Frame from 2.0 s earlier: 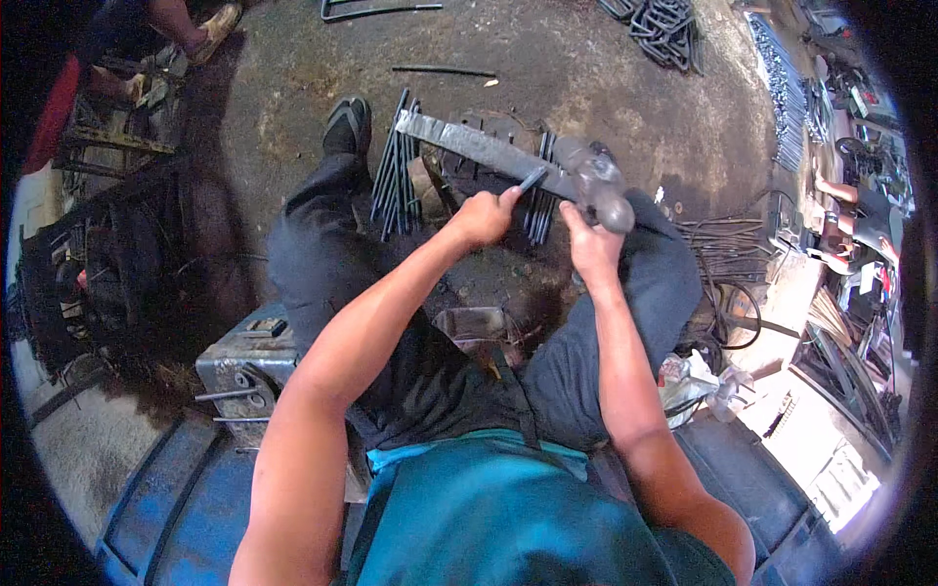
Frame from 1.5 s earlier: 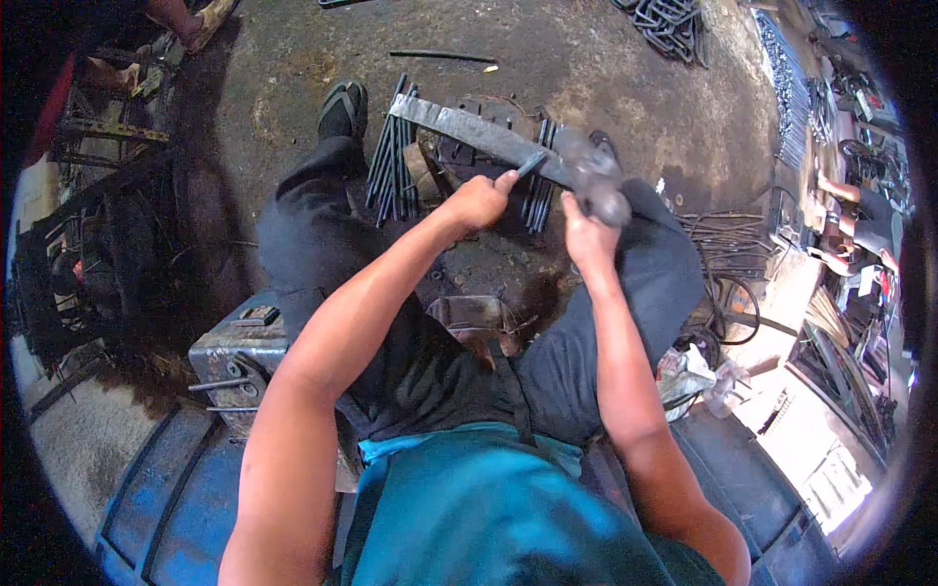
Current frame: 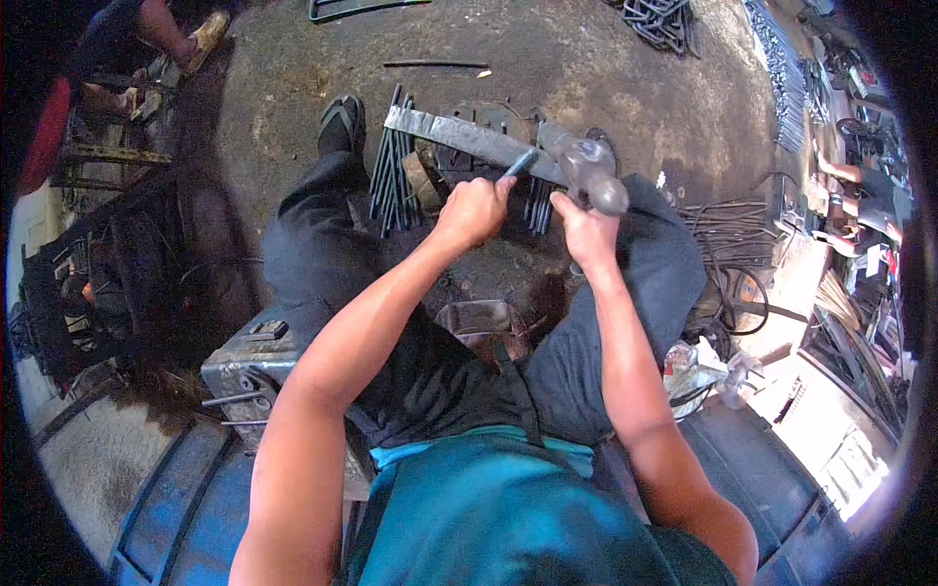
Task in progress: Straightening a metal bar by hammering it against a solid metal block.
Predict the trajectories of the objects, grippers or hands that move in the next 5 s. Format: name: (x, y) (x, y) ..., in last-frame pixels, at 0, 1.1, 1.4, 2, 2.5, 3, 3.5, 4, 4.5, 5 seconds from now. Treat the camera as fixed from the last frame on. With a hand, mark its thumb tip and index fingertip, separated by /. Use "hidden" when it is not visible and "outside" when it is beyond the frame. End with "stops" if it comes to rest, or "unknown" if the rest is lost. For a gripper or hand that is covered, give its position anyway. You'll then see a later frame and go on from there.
thin dark metal rod: (513, 171) (517, 181) (517, 184) (517, 184) (515, 183) (501, 177) (495, 144) (504, 138) (507, 144) (503, 152)
left hand: (509, 177)/(486, 204) (518, 190)/(493, 211) (517, 190)/(490, 215) (516, 193)/(489, 216) (516, 191)/(488, 213) (503, 192)/(482, 206) (493, 158)/(476, 169) (507, 152)/(485, 159) (511, 163)/(482, 165) (509, 168)/(479, 169)
right hand: (555, 193)/(562, 185) (561, 194)/(570, 189) (559, 206)/(570, 203) (571, 199)/(581, 197) (557, 221)/(567, 206) (558, 214)/(567, 210) (561, 208)/(574, 214) (561, 207)/(572, 211) stops

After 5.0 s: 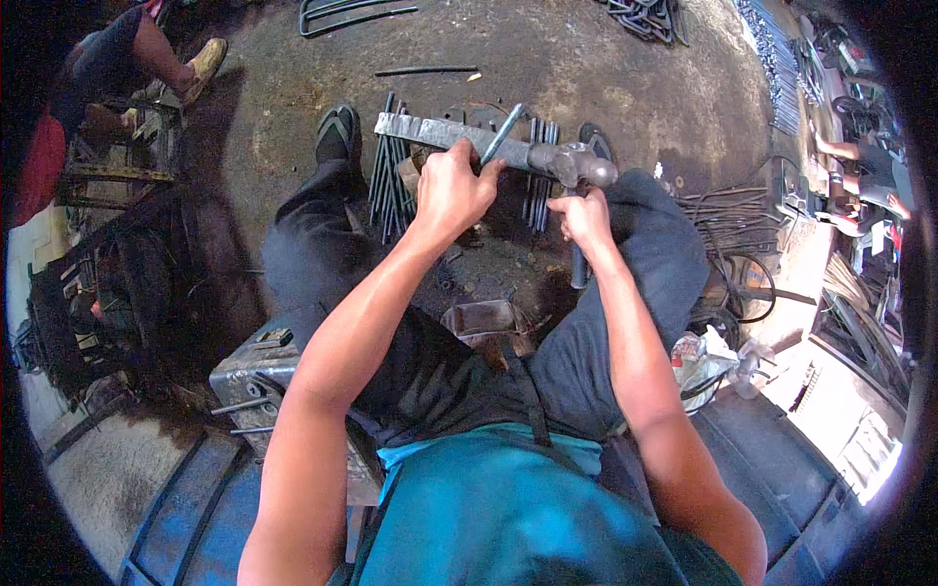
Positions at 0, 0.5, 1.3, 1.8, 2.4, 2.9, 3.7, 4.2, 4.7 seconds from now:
steel ball-peen hammer: (576, 188) (568, 183) (561, 178) (558, 187) (559, 196) (566, 186) (574, 183) (563, 182) (558, 174)
thin dark metal rod: (492, 148) (499, 155) (489, 168) (492, 178) (500, 177) (506, 175) (506, 173) (503, 183) (506, 188)
left hand: (499, 163)/(469, 166) (501, 173)/(473, 173) (493, 188)/(475, 189) (498, 192)/(483, 201) (508, 190)/(493, 199) (506, 185)/(497, 194) (505, 182)/(495, 209) (509, 194)/(490, 217) (512, 199)/(495, 220)
right hand: (555, 200)/(566, 197) (548, 200)/(558, 193) (544, 197)/(555, 201) (535, 194)/(545, 203) (541, 200)/(546, 214) (543, 203)/(539, 199) (544, 203)/(559, 212) (536, 205)/(552, 214) (532, 207)/(544, 205)

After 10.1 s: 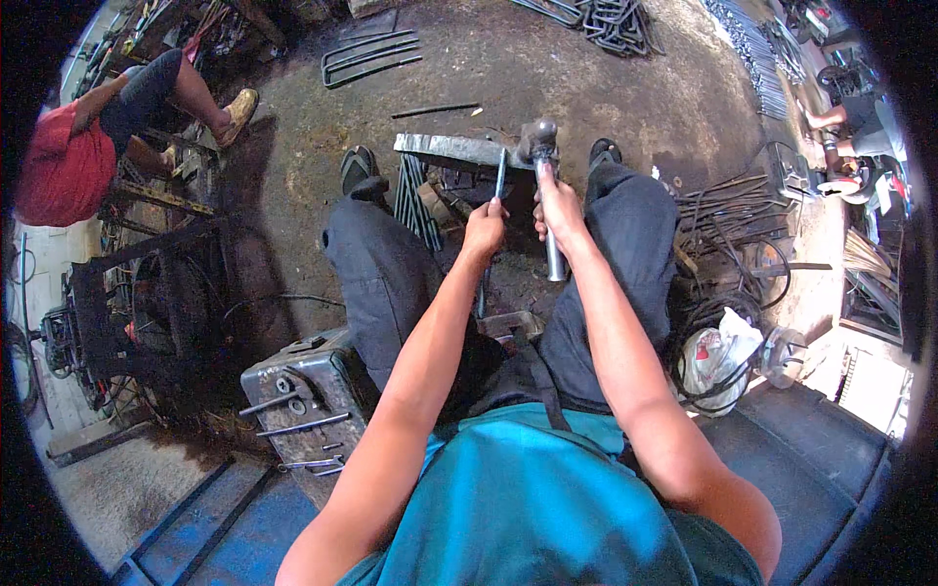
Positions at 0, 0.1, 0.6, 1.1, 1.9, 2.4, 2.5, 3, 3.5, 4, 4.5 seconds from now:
left hand: (494, 198)/(502, 216) (493, 198)/(503, 218) (497, 198)/(509, 218) (496, 198)/(506, 224) (499, 199)/(504, 234) stops
right hand: (543, 167)/(537, 198) (542, 167)/(535, 200) (541, 169)/(540, 206) (546, 163)/(534, 202) (554, 153)/(536, 194) (554, 153)/(536, 194) (555, 153)/(538, 194) (566, 151)/(546, 193) (572, 155)/(550, 199) (565, 155)/(546, 197) (560, 155)/(541, 195)

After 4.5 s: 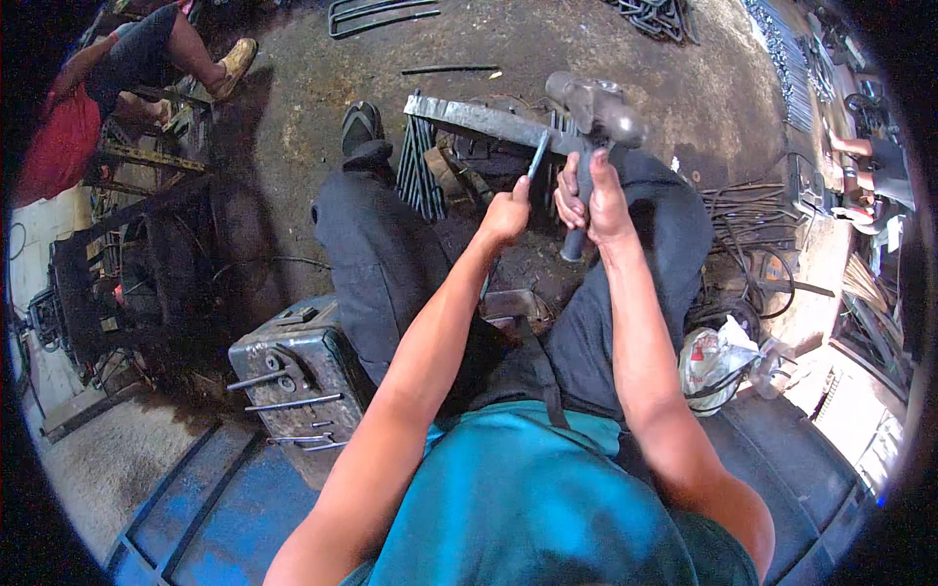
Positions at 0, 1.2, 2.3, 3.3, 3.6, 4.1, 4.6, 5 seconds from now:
steel ball-peen hammer: (589, 149) (575, 164) (670, 105) (583, 176) (587, 173) (586, 172) (582, 175) (592, 170)
thin dark metal rod: (532, 170) (532, 173) (530, 172) (524, 149) (525, 159) (518, 160) (517, 166) (536, 173)
left hand: (520, 177)/(520, 216) (529, 182)/(518, 202) (527, 181)/(516, 203) (514, 161)/(502, 200) (519, 176)/(499, 202) (521, 176)/(501, 193) (523, 190)/(497, 189) (538, 188)/(510, 190)
right hand: (601, 149)/(572, 188) (577, 153)/(571, 195) (696, 117)/(629, 153) (586, 162)/(568, 193) (590, 160)/(569, 192) (589, 160)/(569, 191) (587, 162)/(575, 178) (591, 157)/(581, 172)

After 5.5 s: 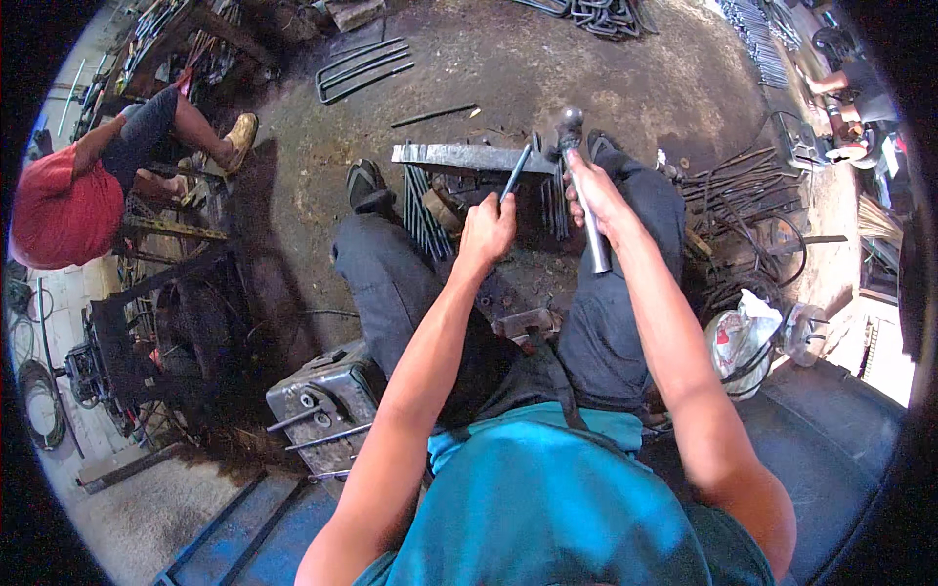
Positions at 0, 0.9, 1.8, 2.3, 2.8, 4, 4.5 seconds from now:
steel ball-peen hammer: (576, 167) (568, 174) (565, 166) (566, 174) (569, 134) (567, 175) (577, 81)
right hand: (571, 152)/(566, 178) (545, 180)/(559, 187) (548, 187)/(559, 186) (557, 193)/(562, 192) (543, 163)/(551, 160) (555, 199)/(565, 196) (542, 117)/(559, 111)

